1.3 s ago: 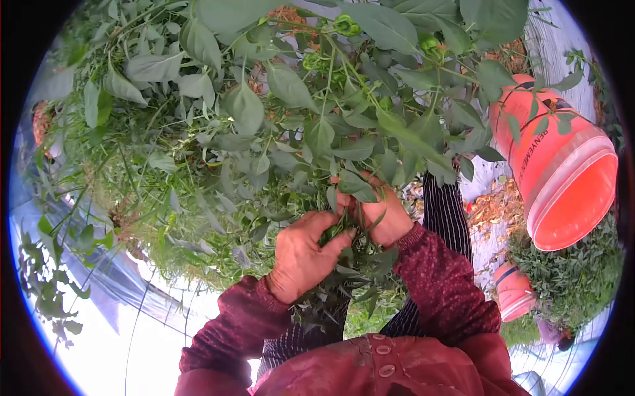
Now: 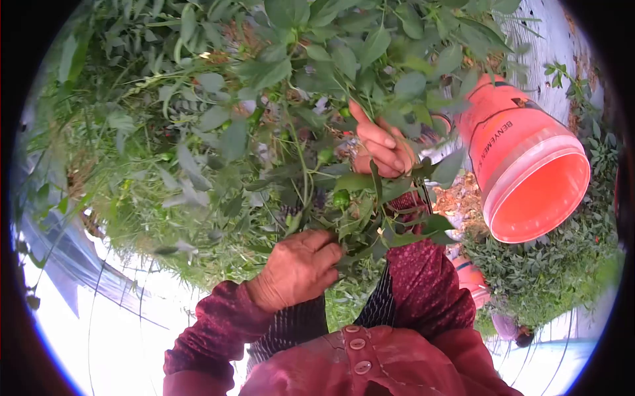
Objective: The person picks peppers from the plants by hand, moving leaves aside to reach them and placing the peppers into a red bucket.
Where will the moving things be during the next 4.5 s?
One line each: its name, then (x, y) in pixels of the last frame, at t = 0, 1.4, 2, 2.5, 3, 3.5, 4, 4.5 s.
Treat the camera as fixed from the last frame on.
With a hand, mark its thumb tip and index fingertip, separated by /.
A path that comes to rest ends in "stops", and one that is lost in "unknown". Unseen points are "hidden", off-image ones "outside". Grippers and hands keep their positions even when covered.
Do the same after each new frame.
leafy pepper plant branch: (352, 208) (318, 160) (312, 190) (305, 181) (308, 169) (315, 172) (313, 168) (300, 167)
left hand: (326, 259)/(337, 244) (539, 249)/(545, 226) (238, 116)/(243, 109) (275, 110)/(283, 85) (275, 115)/(283, 86) (257, 108)/(253, 87) (292, 75)/(290, 61) (254, 81)/(261, 65)
right hand: (386, 119)/(348, 101) (325, 164)/(314, 159) (351, 157)/(344, 152) (345, 154)/(337, 150) (342, 149)/(334, 146) (340, 152)/(329, 149) (336, 155)/(325, 151) (332, 152)/(323, 148)

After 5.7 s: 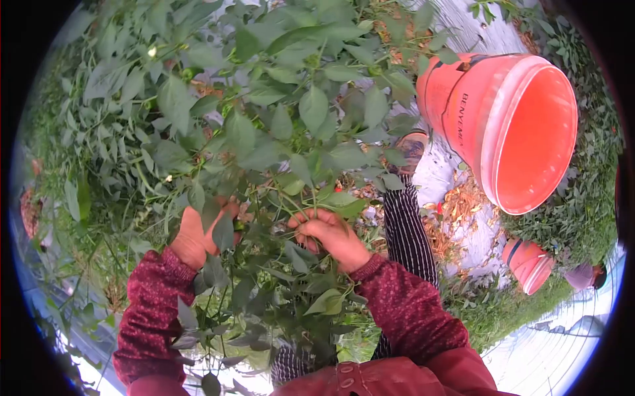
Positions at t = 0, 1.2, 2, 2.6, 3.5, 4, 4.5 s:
leafy pepper plant branch: (283, 252) (282, 264) (284, 278) (287, 276) (277, 274) (288, 273) (289, 280)
left hand: (228, 235)/(231, 207) (208, 252)/(215, 241) (248, 282)/(245, 267) (249, 269)/(242, 255) (210, 241)/(204, 234) (207, 262)/(215, 267) (274, 318)/(265, 294)
right hand: (302, 228)/(294, 225) (299, 234)/(295, 232) (271, 244)/(270, 241) (276, 242)/(273, 243) (269, 241)/(269, 243) (272, 231)/(271, 228) (277, 223)/(279, 231)

